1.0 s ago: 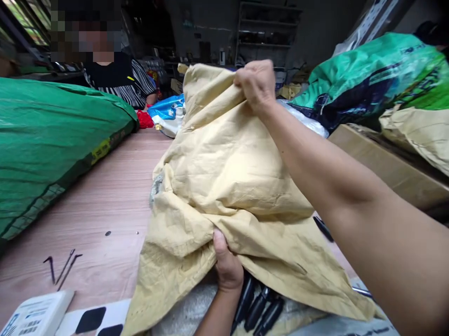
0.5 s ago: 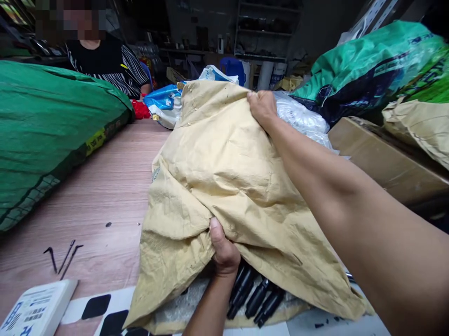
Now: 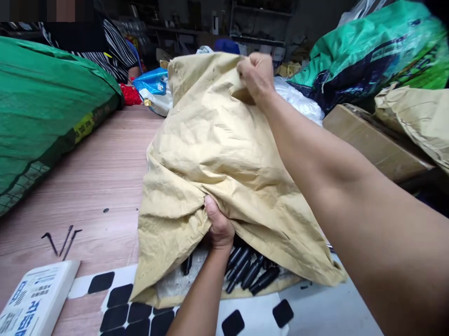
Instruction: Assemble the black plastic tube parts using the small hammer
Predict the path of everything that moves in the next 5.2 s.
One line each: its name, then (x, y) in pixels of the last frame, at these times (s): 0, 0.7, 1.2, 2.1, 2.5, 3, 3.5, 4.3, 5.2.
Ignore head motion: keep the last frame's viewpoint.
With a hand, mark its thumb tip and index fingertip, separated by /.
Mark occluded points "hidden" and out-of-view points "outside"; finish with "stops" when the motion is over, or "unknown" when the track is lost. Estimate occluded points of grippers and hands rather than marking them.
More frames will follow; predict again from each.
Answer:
yellow woven sack of tube parts: (221, 173) (222, 155) (226, 166) (221, 157) (223, 165) (227, 170) (233, 173) stops
small hammer with black grip: hidden (405, 288) (405, 288) (405, 288) (405, 288) (405, 288) (373, 267) outside outside
black plastic tube part: hidden hidden hidden hidden hidden hidden (234, 272) (258, 320) (257, 311)
left hand: (209, 196)/(202, 185) (221, 142)/(235, 145) (245, 181)/(239, 171) (176, 176)/(181, 178) (182, 202)/(176, 194) (156, 256)/(122, 249) (237, 280)/(237, 263) (263, 328)/(263, 313) (263, 319)/(266, 307)
right hand: (244, 58)/(238, 74) (251, 242)/(248, 206) (264, 257)/(254, 225) (261, 175)/(255, 163) (266, 189)/(258, 175) (302, 328)/(280, 314) (343, 251)/(335, 231) outside outside

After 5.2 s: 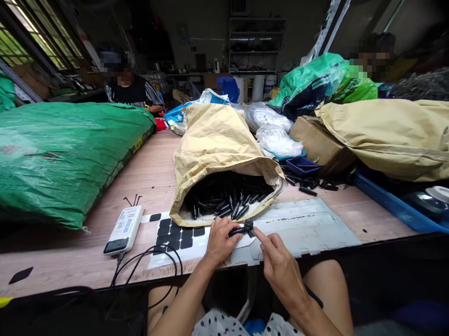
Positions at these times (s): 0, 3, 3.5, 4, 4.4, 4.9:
small hammer with black grip: (281, 261) (305, 223) (305, 223) (305, 223) (303, 224) (309, 227)
white collecting bag: hidden (236, 294) (239, 296) (241, 299) (246, 293) (246, 293)
right hand: (266, 246)/(255, 228) (241, 272)/(236, 267) unknown

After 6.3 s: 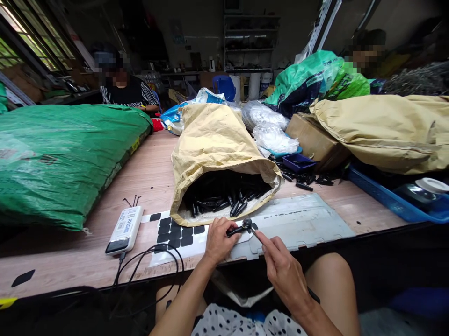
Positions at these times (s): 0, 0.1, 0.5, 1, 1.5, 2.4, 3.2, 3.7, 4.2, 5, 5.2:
small hammer with black grip: (281, 261) (290, 254) (299, 221) (299, 222) (298, 222) (296, 222) (308, 234) (268, 259) (300, 236) (302, 217) (299, 216)
black plastic tube part: hidden hidden hidden hidden hidden (226, 225) (239, 228) (234, 228) (239, 228) (259, 289) hidden
left hand: (237, 233)/(238, 229) (237, 234)/(238, 229) (238, 231)/(238, 227) (241, 236)/(242, 234) (245, 282)/(243, 275) (227, 227)/(227, 225) (239, 232)/(238, 226) (239, 230)/(238, 228) (237, 232)/(237, 227) (255, 292)/(254, 287) unknown
right hand: (271, 248)/(259, 230) (279, 242)/(270, 224) (292, 214)/(286, 204) (289, 213)/(285, 202) (288, 213)/(284, 202) (287, 213)/(284, 202) (298, 218)/(295, 214) (258, 243)/(247, 227) (287, 223)/(282, 209) (289, 205)/(288, 197) (289, 205)/(287, 197)

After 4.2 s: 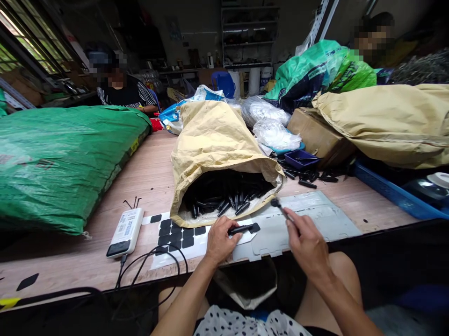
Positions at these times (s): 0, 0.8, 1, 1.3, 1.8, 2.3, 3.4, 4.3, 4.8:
small hammer with black grip: (303, 236) (307, 216) (305, 215) (304, 216) (306, 217) (305, 217) (278, 261) (314, 233) (308, 219)
black plastic tube part: (240, 229) (262, 290) hidden hidden hidden hidden hidden hidden hidden
black plastic tube part: hidden hidden hidden hidden hidden (243, 209) (237, 228) (240, 227) (262, 258)
left hand: (238, 233)/(239, 228) (258, 293)/(257, 288) unknown
right hand: (289, 223)/(284, 209) (291, 204)/(290, 195) (291, 204)/(289, 195) (291, 205)/(289, 195) (291, 204)/(290, 196) (290, 205)/(290, 195) (265, 242)/(256, 226) (299, 214)/(294, 201) (293, 204)/(291, 195)

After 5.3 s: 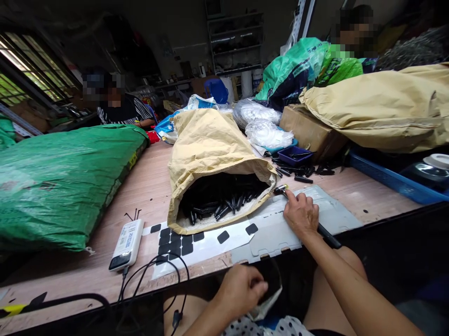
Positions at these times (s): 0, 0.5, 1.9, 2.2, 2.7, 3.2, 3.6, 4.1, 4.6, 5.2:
small hammer with black grip: (307, 217) (306, 215) (277, 261) (303, 233) (304, 212) (306, 213) (305, 214) (305, 213) (279, 256) (276, 260)
black plastic tube part: hidden (225, 201) (236, 229) (238, 228) (239, 234) hidden hidden hidden hidden hidden
black plastic tube part: hidden hidden hidden hidden hidden hidden (225, 212) (238, 228) stops
left hand: (259, 277)/(260, 274) (227, 205)/(225, 210) (239, 232)/(239, 226) (238, 233)/(239, 227) (244, 241)/(245, 238) (259, 291)/(255, 280) (225, 216)/(221, 212) (242, 232)/(241, 225) (239, 233)/(239, 228) (239, 233)/(239, 228)
right hand: (290, 201)/(288, 192) (289, 202)/(288, 191) (261, 239)/(251, 224) (286, 214)/(280, 201) (289, 200)/(286, 191) (289, 200)/(287, 191) (288, 200)/(286, 191) (290, 199)/(286, 191) (264, 235)/(256, 222) (262, 238)/(252, 224)

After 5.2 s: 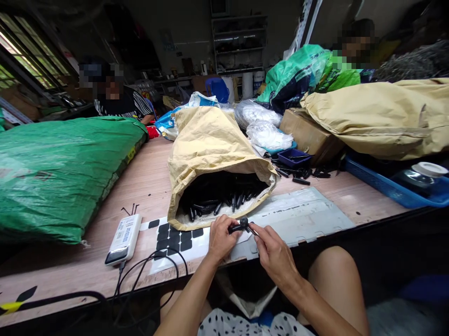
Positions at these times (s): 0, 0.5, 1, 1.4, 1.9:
small hammer with black grip: (275, 257) (307, 220) (303, 217) stops
left hand: (238, 231)/(239, 226) (239, 226)/(240, 225) (245, 240)/(247, 238) (250, 288)/(251, 282) (224, 222)/(224, 222)
right hand: (262, 235)/(253, 222) (292, 204)/(288, 196) (287, 202)/(285, 192) stops

